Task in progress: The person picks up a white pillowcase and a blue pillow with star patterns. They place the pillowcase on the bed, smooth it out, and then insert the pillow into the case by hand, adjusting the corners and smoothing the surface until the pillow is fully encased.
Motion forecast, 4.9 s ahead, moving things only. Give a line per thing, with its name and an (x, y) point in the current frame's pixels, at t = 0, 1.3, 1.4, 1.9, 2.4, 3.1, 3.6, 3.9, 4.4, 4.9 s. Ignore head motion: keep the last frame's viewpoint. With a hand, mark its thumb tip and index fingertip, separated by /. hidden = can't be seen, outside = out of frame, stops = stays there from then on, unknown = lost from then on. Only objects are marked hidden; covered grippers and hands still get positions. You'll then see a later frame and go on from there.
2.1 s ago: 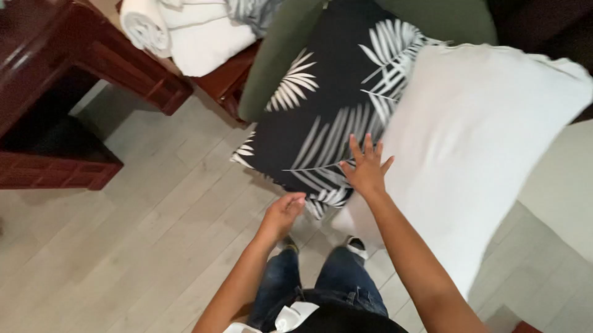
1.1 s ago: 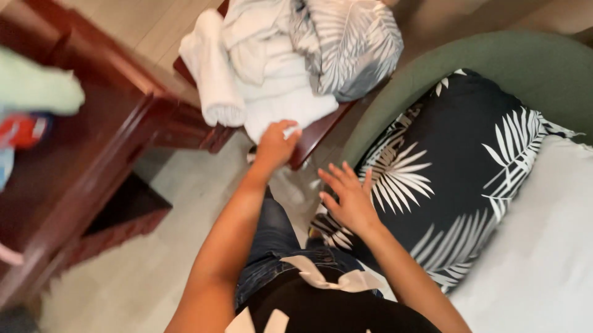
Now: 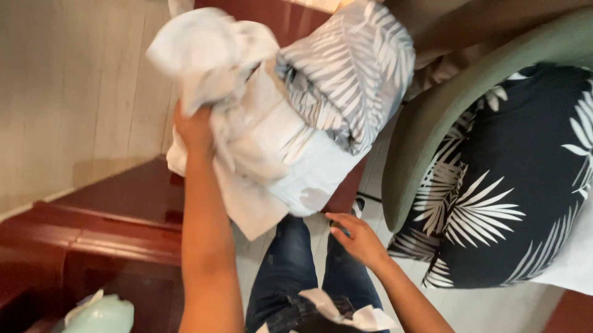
white pillowcase: (259, 148) (314, 123) (319, 122) (337, 168) (367, 224) (382, 239) (384, 248) (395, 257) (414, 226) (388, 218)
crumpled white sheet: (213, 56) (404, 241) stops
left hand: (248, 119)/(214, 89) (328, 154)/(323, 153) (328, 161)/(331, 161) (340, 174)/(344, 171) (381, 231)/(390, 225) (436, 279)/(446, 266) (415, 258)/(417, 256) (444, 284)/(444, 294) (444, 310)/(445, 310) (418, 243)/(414, 241)
right hand: (333, 233)/(329, 217) (385, 249)/(380, 232) (388, 247)/(382, 229) (390, 245)/(388, 225) (402, 228)/(402, 221) (425, 230)/(427, 219) (424, 238)/(402, 220) (428, 236)/(421, 227) (510, 202)/(508, 197) (401, 272)/(423, 250)

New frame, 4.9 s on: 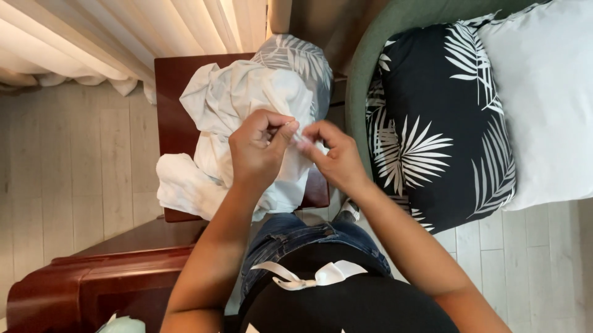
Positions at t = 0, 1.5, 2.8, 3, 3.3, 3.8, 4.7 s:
white pillowcase: (287, 130) (514, 244) outside outside outside outside outside
left hand: (294, 125)/(290, 123) (507, 206)/(520, 200) outside outside outside outside outside
right hand: (296, 152)/(304, 132) (590, 307)/(581, 295) outside outside outside outside outside

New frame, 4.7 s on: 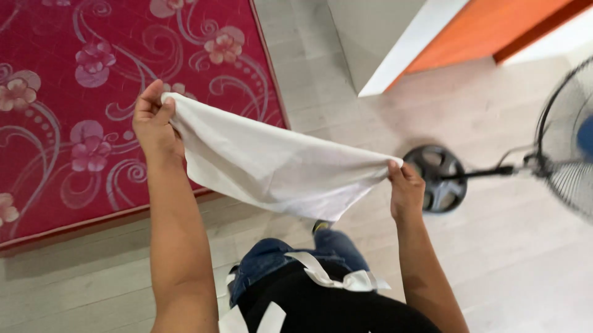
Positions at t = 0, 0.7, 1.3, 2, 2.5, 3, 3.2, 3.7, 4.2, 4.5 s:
white pillowcase: (273, 166) outside outside outside outside outside outside outside outside outside
left hand: (173, 98)/(160, 83) outside outside outside outside outside outside outside outside outside
right hand: (393, 164)/(389, 160) outside outside outside outside outside outside outside outside outside

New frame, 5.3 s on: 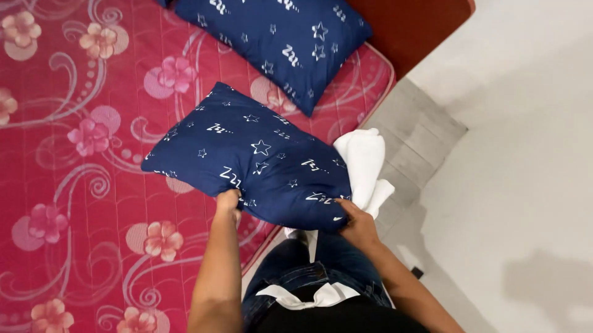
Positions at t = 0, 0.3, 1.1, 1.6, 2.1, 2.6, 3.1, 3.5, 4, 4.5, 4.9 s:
white pillowcase: (363, 168) (343, 227) outside outside outside outside outside stops
blue pillow with stars and Zzz pattern: (255, 159) (245, 181) outside outside outside outside outside outside outside outside outside
left hand: (241, 191)/(241, 187) (226, 208)/(228, 195) outside outside outside outside outside outside outside outside outside
right hand: (335, 222)/(337, 198) (332, 253)/(335, 243) outside outside outside outside outside outside/(146, 332) outside outside outside

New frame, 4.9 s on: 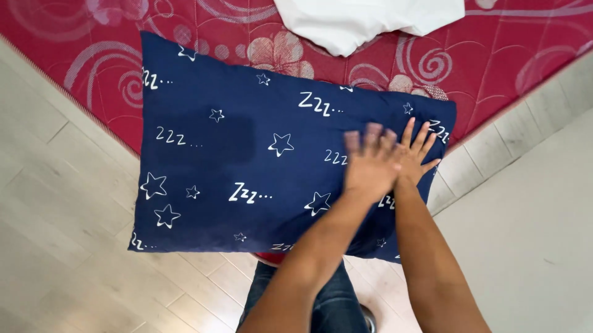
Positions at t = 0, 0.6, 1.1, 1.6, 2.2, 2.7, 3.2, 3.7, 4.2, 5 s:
blue pillow with stars and Zzz pattern: (287, 157) (290, 157) (293, 156) (296, 115) (290, 112) (290, 118) (294, 114) (289, 113) (292, 111) (291, 61)
left hand: (393, 163)/(391, 139) (273, 123)/(256, 97) (177, 152)/(156, 136) (125, 122)/(110, 124) (216, 118)/(190, 99) (321, 165)/(317, 138) (341, 142)/(323, 117) (170, 100)/(155, 78) (329, 125)/(335, 97) (93, 140)/(62, 94)
right hand: (381, 142)/(412, 122) (376, 133)/(408, 113) (394, 146)/(436, 132) (432, 128)/(473, 118) (357, 153)/(391, 129) (367, 142)/(404, 120) (368, 141)/(405, 119) (364, 144)/(400, 120) (370, 147)/(402, 121) (510, 163)/(519, 124)

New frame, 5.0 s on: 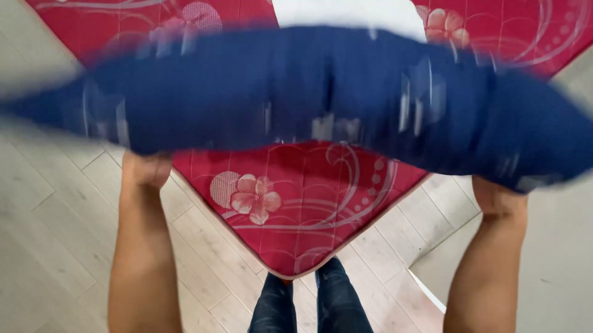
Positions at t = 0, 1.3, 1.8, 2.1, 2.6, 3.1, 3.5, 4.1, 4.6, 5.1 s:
blue pillow with stars and Zzz pattern: (306, 93) (312, 162) (313, 162) (307, 168) (313, 165) (309, 162) (307, 158) (310, 161) (308, 162) (315, 162)
left hand: (164, 139)/(149, 108) (236, 152)/(216, 137) (246, 132)/(223, 122) (400, 154)/(401, 135) (245, 105)/(220, 96) (277, 185)/(263, 166) (262, 208)/(241, 191) (239, 176)/(224, 159) (356, 183)/(343, 161) (250, 143)/(241, 121)
right hand: (472, 168)/(476, 140) (271, 171)/(275, 146) (389, 147)/(411, 132) (394, 147)/(412, 131) (386, 144)/(408, 129) (387, 141)/(408, 125) (389, 145)/(408, 130) (280, 213)/(288, 190) (361, 207)/(394, 191) (360, 206)/(391, 193)

